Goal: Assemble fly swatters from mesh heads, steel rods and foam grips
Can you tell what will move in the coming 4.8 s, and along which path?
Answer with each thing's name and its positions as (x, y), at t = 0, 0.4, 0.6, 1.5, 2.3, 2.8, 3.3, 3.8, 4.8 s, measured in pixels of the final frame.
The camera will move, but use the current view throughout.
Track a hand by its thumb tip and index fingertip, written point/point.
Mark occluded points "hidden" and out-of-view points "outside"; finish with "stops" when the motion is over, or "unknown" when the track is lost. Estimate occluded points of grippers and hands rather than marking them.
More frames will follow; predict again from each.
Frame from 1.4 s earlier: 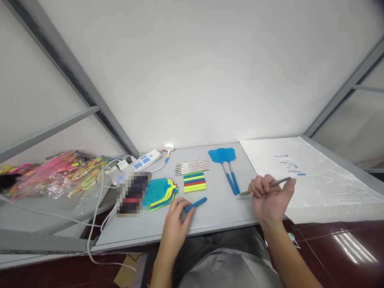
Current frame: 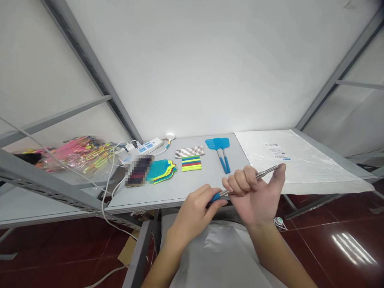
telescopic steel rod: (249, 181) (241, 187) (242, 186) (223, 198) (242, 178) (240, 181) (233, 187) (215, 167) (200, 168)
blue foam grip: (212, 199) (208, 199) (206, 199) (193, 209) (223, 185) (221, 195) (211, 196) (211, 183) (204, 181)
left hand: (223, 201)/(224, 196) (171, 175)/(197, 176) (172, 176)/(201, 179) (152, 187)/(190, 199) (210, 193)/(208, 202) (211, 205)/(199, 217) (202, 190)/(209, 193) (213, 184)/(218, 182) (207, 179)/(212, 179)
right hand: (283, 163)/(259, 189) (249, 167)/(250, 192) (247, 170)/(248, 195) (226, 182)/(227, 209) (248, 163)/(253, 182) (242, 163)/(247, 183) (236, 169)/(234, 190) (214, 156)/(215, 173) (193, 156)/(200, 169)

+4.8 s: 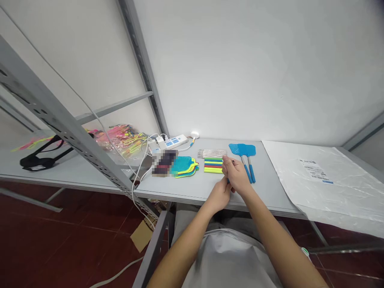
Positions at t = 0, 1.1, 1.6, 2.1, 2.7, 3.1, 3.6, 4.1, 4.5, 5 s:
telescopic steel rod: (227, 170) (199, 167) (168, 167) (172, 169) (211, 173) (234, 187) (238, 186) (227, 188) (225, 192) (227, 192)
blue foam grip: (228, 184) (200, 178) hidden hidden (202, 181) (220, 194) (224, 193) (213, 194) (214, 197) (217, 196)
blue mesh swatter head: (182, 164) (182, 164) (181, 166) (183, 170) (297, 172) (287, 168) (293, 165) (276, 171) (265, 176) (268, 177)
left hand: (231, 183)/(236, 184) (203, 174)/(206, 175) (169, 170)/(176, 175) (173, 170)/(179, 176) (212, 180)/(213, 182) (230, 194)/(233, 194) (233, 193)/(235, 196) (224, 194)/(225, 194) (221, 198)/(224, 195) (222, 199)/(225, 195)
right hand: (224, 156)/(228, 171) (198, 154)/(193, 151) (178, 177)/(178, 165) (186, 174)/(182, 171) (301, 175)/(301, 181) (289, 177)/(279, 185) (294, 175)/(285, 188) (264, 180)/(262, 194) (249, 181)/(248, 192) (248, 184)/(248, 196)

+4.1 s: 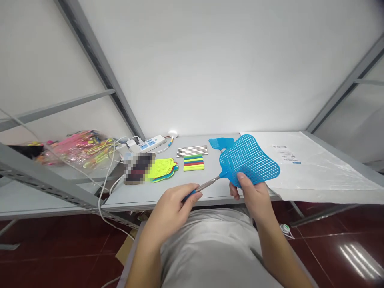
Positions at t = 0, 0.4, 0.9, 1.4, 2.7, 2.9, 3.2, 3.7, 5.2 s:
telescopic steel rod: (203, 187) (204, 191) (206, 191) (208, 189) (206, 177) (206, 179) (204, 180) (214, 179) (244, 182)
blue foam grip: (188, 196) (192, 198) (196, 197) hidden (185, 179) (184, 182) (174, 183) (174, 181) (163, 178)
blue mesh swatter head: (248, 162) (238, 166) (240, 167) (238, 170) (237, 169) (236, 170) (239, 169) (257, 166) hidden
left hand: (199, 194)/(201, 193) (200, 197)/(204, 194) (201, 198)/(205, 193) (203, 195)/(206, 196) (198, 176)/(202, 175) (198, 178)/(203, 179) (187, 180)/(192, 180) (190, 179)/(195, 180) (188, 177)/(195, 180)
right hand: (237, 173)/(237, 187) (225, 175)/(226, 187) (225, 178)/(227, 190) (221, 179)/(218, 183) (214, 171)/(213, 178) (215, 175)/(214, 183) (222, 173)/(219, 176) (237, 173)/(235, 175) (226, 180)/(221, 184)

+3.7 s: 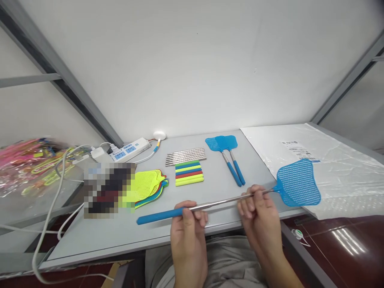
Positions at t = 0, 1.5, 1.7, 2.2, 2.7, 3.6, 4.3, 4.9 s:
telescopic steel rod: (222, 202) (273, 209) (263, 206) (254, 199) (211, 206) (244, 202) (266, 195) (272, 203)
blue foam grip: (160, 216) (141, 213) (116, 217) (104, 225) (41, 239) (103, 231) (134, 214) (157, 214)
blue mesh swatter head: (298, 183) hidden hidden (351, 169) (362, 177) (376, 171) (372, 181) (368, 190)
left hand: (186, 207)/(193, 206) (182, 206)/(193, 206) (153, 209)/(166, 207) (159, 212)/(170, 206) (124, 213)/(142, 217) (200, 209)/(210, 208) (156, 207)/(167, 205) (174, 207)/(183, 208)
right hand: (256, 189)/(252, 192) (241, 203)/(235, 210) (246, 200)/(236, 206) (254, 192)/(247, 201) (258, 190)/(249, 198) (263, 190)/(255, 201) (285, 186)/(278, 197) (251, 201)/(243, 205)

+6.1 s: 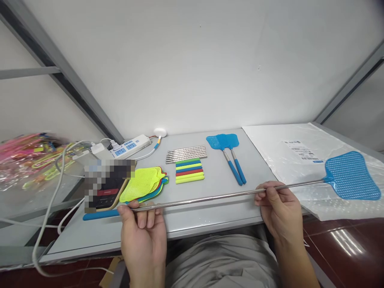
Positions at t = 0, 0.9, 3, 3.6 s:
telescopic steel rod: (231, 194) (252, 203) (262, 150) (243, 155)
blue foam grip: (107, 214) (183, 211) (264, 171) (244, 169)
blue mesh swatter head: (352, 177) (329, 194) (257, 128) (239, 137)
left hand: (121, 204)/(135, 205) (203, 203)/(216, 205) unknown
right hand: (268, 186)/(267, 186) (242, 205)/(243, 203) (258, 148)/(258, 148) (243, 154)/(244, 151)

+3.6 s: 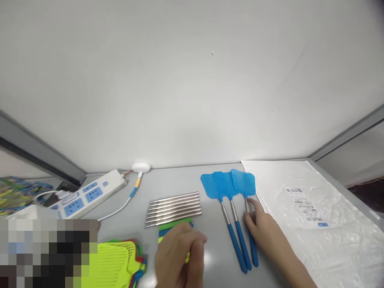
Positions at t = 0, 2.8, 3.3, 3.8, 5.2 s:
telescopic steel rod: (174, 197) (174, 197) (174, 197) (174, 197) (174, 187)
left hand: (199, 240)/(208, 245) (292, 286)/outside (278, 261)/(269, 270) (285, 264)/(273, 276) outside
right hand: (248, 211)/(247, 201) (268, 238)/(263, 220) (266, 236)/(265, 222) unknown

